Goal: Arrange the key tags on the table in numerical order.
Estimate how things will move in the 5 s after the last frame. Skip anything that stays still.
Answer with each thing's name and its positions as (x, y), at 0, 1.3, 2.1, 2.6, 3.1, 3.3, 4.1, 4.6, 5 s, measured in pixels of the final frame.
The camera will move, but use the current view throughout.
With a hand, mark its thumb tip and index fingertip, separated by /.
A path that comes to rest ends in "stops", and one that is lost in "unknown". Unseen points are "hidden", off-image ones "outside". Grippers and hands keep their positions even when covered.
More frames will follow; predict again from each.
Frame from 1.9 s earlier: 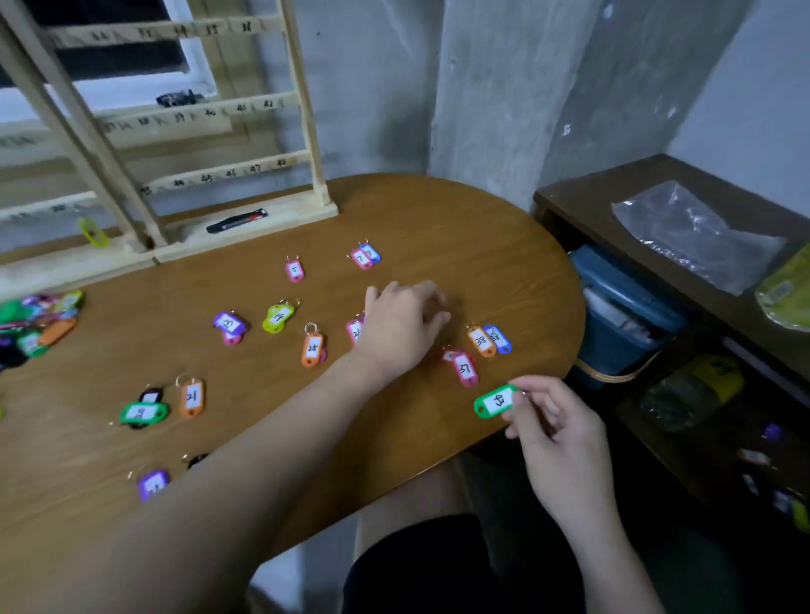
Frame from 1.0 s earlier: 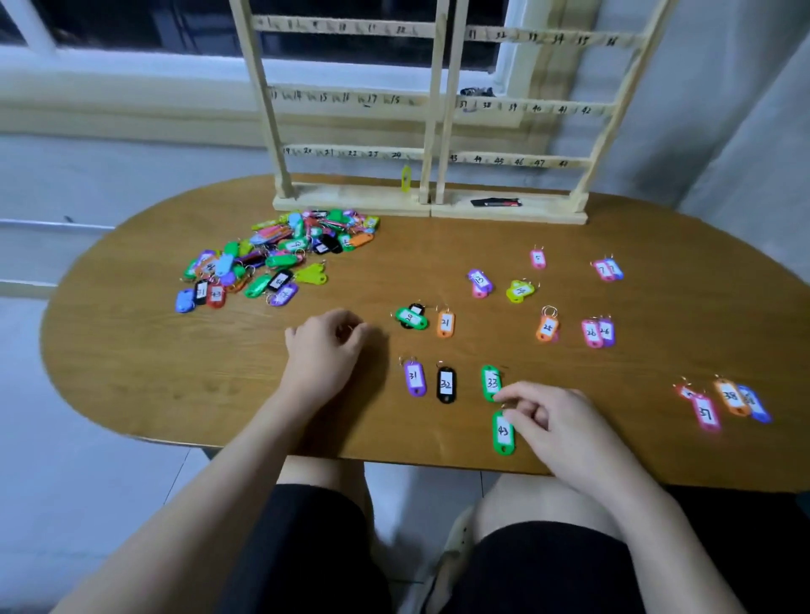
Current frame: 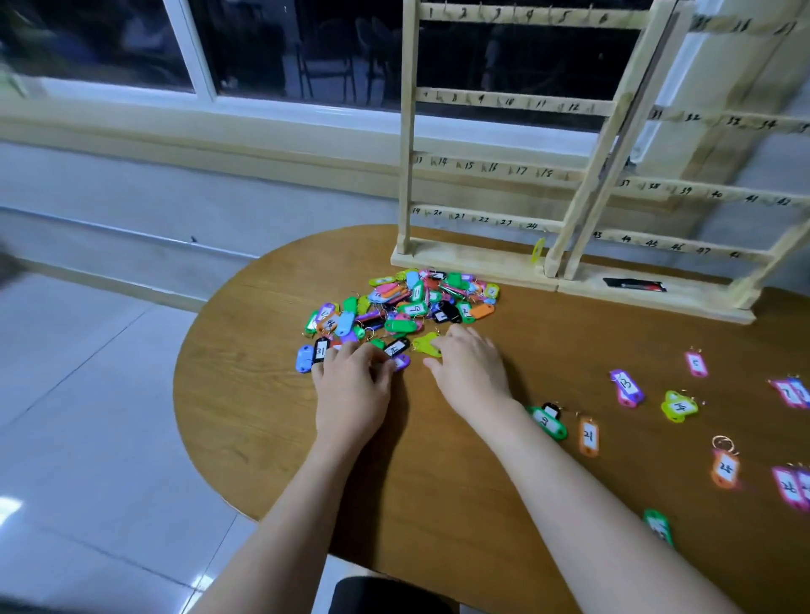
yellow key tag 15: (428, 347) (450, 357) (440, 361) (567, 391) (766, 484) (800, 518) outside (772, 568) (782, 537)
purple key tag 32: (400, 362) (418, 378) (406, 353) (498, 365) (638, 422) (677, 436) (708, 516) (622, 532) (621, 544)
left hand: (393, 357)/(384, 360) (407, 365)/(398, 365) (398, 361)/(388, 368) (495, 356)/(492, 373) (624, 398)/(630, 422) (664, 410)/(660, 436) (718, 499)/(691, 496) (625, 508)/(611, 510) (620, 489)/(610, 488)
right hand: (427, 351)/(434, 340) (459, 372)/(450, 369) (451, 377)/(441, 373) (579, 409)/(576, 403) (777, 509)/(770, 500) outside/(807, 533) outside (787, 595)/(792, 590) (792, 561)/(799, 556)

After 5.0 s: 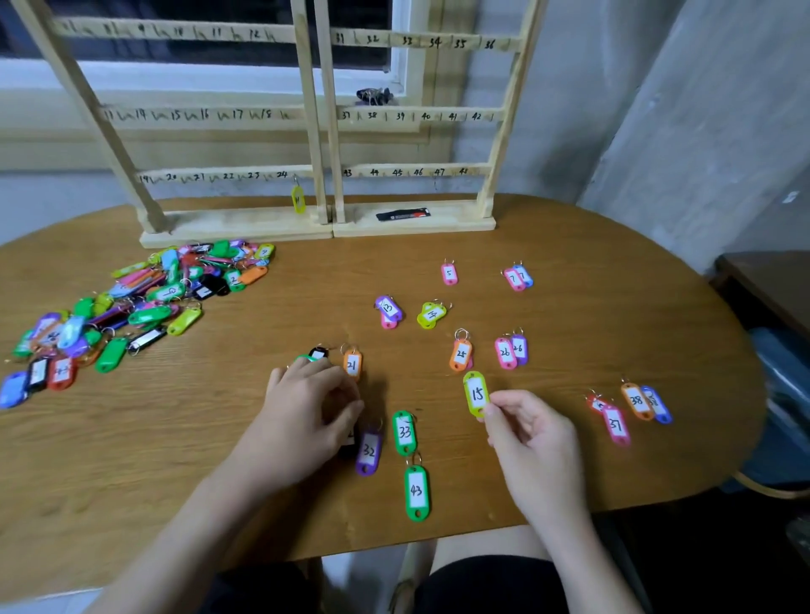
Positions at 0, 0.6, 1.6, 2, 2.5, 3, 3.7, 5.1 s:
yellow key tag 15: (476, 395) (468, 298) (460, 303) stops
orange key tag 4: (252, 275) (252, 275) (252, 275) (242, 272) (256, 278) (250, 273) (251, 273) (415, 271)
pink key tag 27: hidden hidden hidden (152, 277) (153, 277) (146, 275) (152, 282) (287, 308)
left hand: (358, 404)/(353, 407) (369, 333)/(367, 339) (185, 320)/(171, 307) (186, 316)/(177, 315) (186, 306)/(183, 298) (169, 300)/(171, 294) (175, 297)/(177, 289) (288, 308)/(299, 306)
right hand: (486, 410)/(482, 405) (483, 302)/(478, 318) (235, 280)/(244, 266) (228, 275)/(242, 270) (241, 275)/(252, 272) (252, 263)/(260, 290) (249, 272)/(247, 287) (414, 258)/(426, 271)

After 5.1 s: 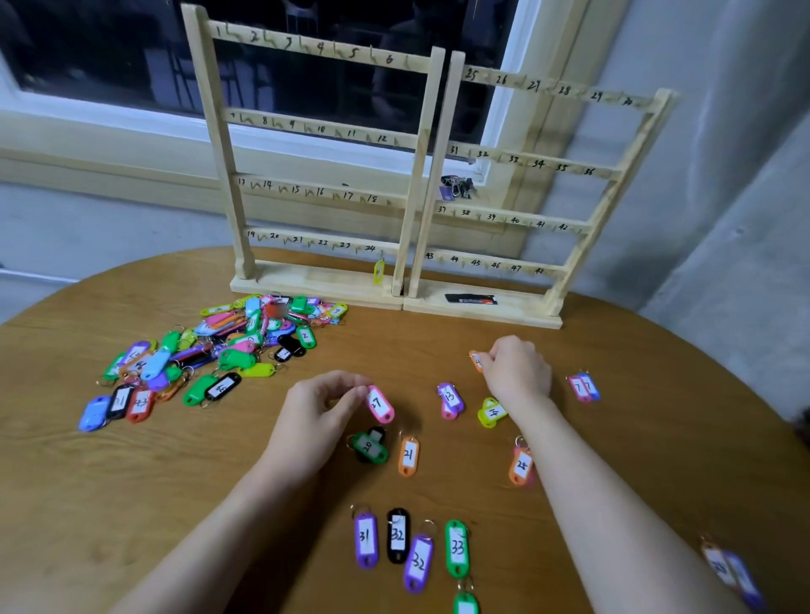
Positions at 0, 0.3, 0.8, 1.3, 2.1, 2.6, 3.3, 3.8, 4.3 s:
pink key tag 27: (378, 404) (421, 424) (531, 464) (621, 465) (627, 479) (630, 488) stops
left hand: (363, 388)/(374, 388) (406, 405)/(418, 404) (524, 452)/(535, 455) (625, 452)/(628, 462) (460, 380)/(459, 379) (227, 399)/(216, 383) (230, 387)/(218, 376) (221, 389)/(216, 379) (225, 390)/(220, 382)
right hand: (482, 350)/(491, 364) (538, 371)/(535, 392) (684, 526)/(670, 543) (732, 586)/(718, 604) (614, 494)/(614, 528) (392, 431)/(393, 457) (309, 324)/(305, 331) (305, 341)/(307, 343) (307, 342)/(308, 340)

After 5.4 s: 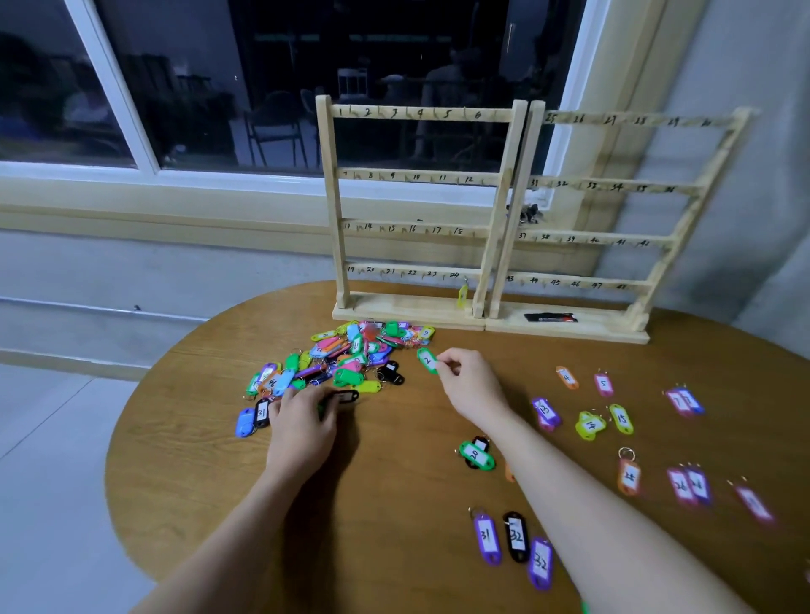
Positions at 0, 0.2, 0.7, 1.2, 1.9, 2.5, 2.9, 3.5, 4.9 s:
green key tag 2: (429, 361) (460, 366) (523, 368) (507, 369) stops
black key tag 39: (344, 396) (350, 397) (464, 364) (497, 363) (593, 435) (807, 581) outside outside hidden
left hand: (333, 396)/(338, 390) (338, 395)/(340, 391) (453, 362)/(447, 375) (480, 348)/(488, 359) (572, 424)/(568, 431) (759, 545)/(776, 544) outside outside (278, 426)/(268, 418)
right hand: (443, 362)/(434, 371) (475, 368)/(465, 372) (541, 365)/(533, 374) (519, 367)/(528, 373) (675, 423)/(679, 443) outside outside outside (376, 433)/(378, 448)

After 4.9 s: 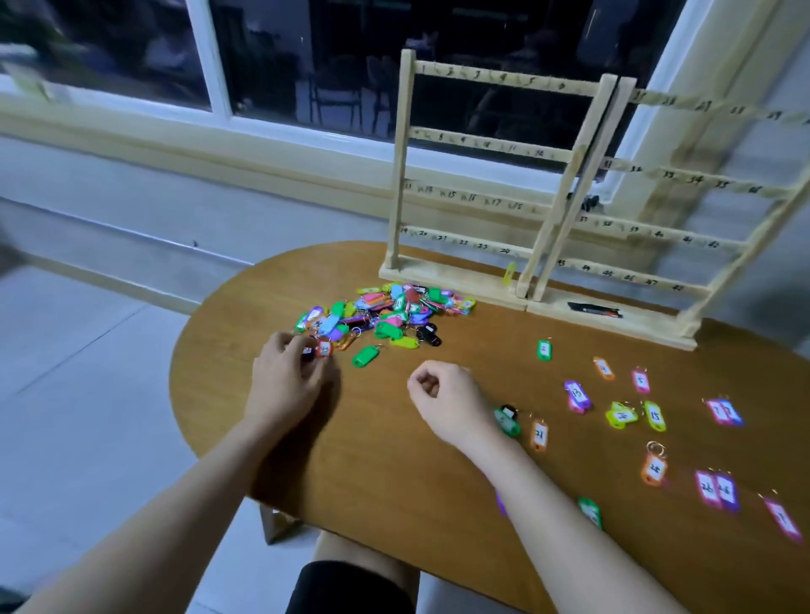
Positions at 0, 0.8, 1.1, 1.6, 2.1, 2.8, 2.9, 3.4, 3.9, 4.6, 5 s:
yellow key tag 15: (404, 342) (404, 335) (407, 336) (408, 336) (407, 341) (424, 330) (435, 333) (538, 407) (668, 465) (657, 416) (657, 418)
green key tag 19: (366, 356) (362, 346) (360, 349) (356, 337) (367, 344) (374, 354) (372, 354) (464, 373) (604, 400) (637, 405) (712, 415)
left hand: (321, 360)/(313, 352) (349, 342)/(345, 358) (345, 337)/(343, 353) (346, 347)/(351, 338) (352, 354)/(349, 354) (345, 358)/(359, 356) (346, 353)/(355, 358) (453, 380)/(457, 381) (588, 405)/(591, 411) (623, 403)/(626, 405) (695, 410)/(694, 414)
right hand: (413, 380)/(412, 393) (420, 335)/(414, 348) (422, 338)/(414, 346) (414, 341)/(413, 347) (415, 338)/(412, 346) (427, 332)/(423, 340) (445, 329)/(436, 334) (555, 397)/(546, 394) (688, 455)/(674, 452) (676, 402)/(662, 404) (736, 413)/(724, 418)

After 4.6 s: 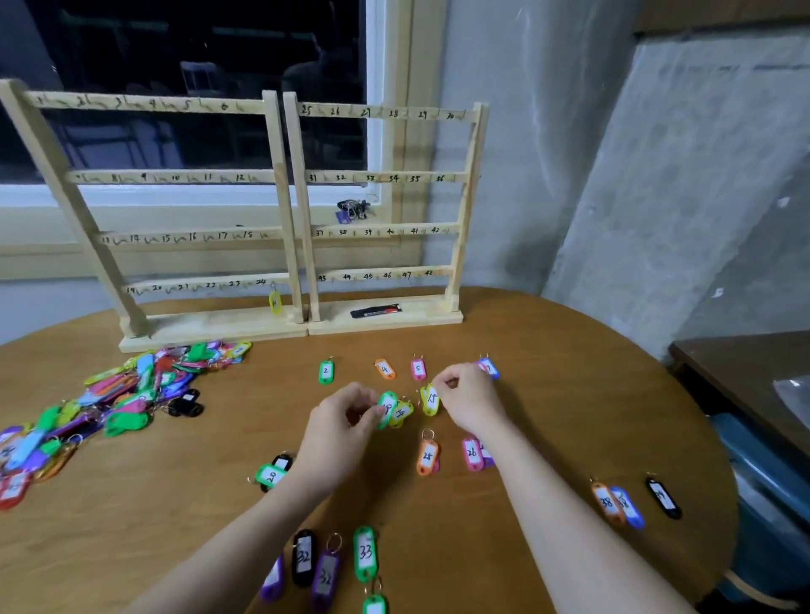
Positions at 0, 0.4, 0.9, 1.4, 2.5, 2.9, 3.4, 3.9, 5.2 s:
green key tag 19: (385, 409) (450, 391) (555, 391) (564, 391) stops
black key tag 1: (186, 408) (186, 408) (186, 408) (186, 408) (186, 408) (177, 406) (137, 432) (126, 448) (261, 377)
light blue key tag: (25, 448) (25, 448) (25, 448) (25, 448) (25, 448) (25, 448) (41, 451) (48, 461) (112, 421)
left hand: (380, 408)/(380, 410) (445, 387)/(443, 392) (554, 384)/(545, 393) (548, 387)/(541, 393) (18, 487)/(7, 484) (59, 477)/(31, 460) (29, 478)/(33, 466) outside/(14, 470) (98, 436)/(92, 453)
right hand: (440, 381)/(432, 387) (481, 374)/(474, 381) (634, 407)/(626, 415) (635, 424)/(627, 433) (152, 454)/(153, 449) (178, 405)/(193, 403) (150, 433)/(143, 450) (136, 444)/(133, 460) (273, 384)/(266, 406)

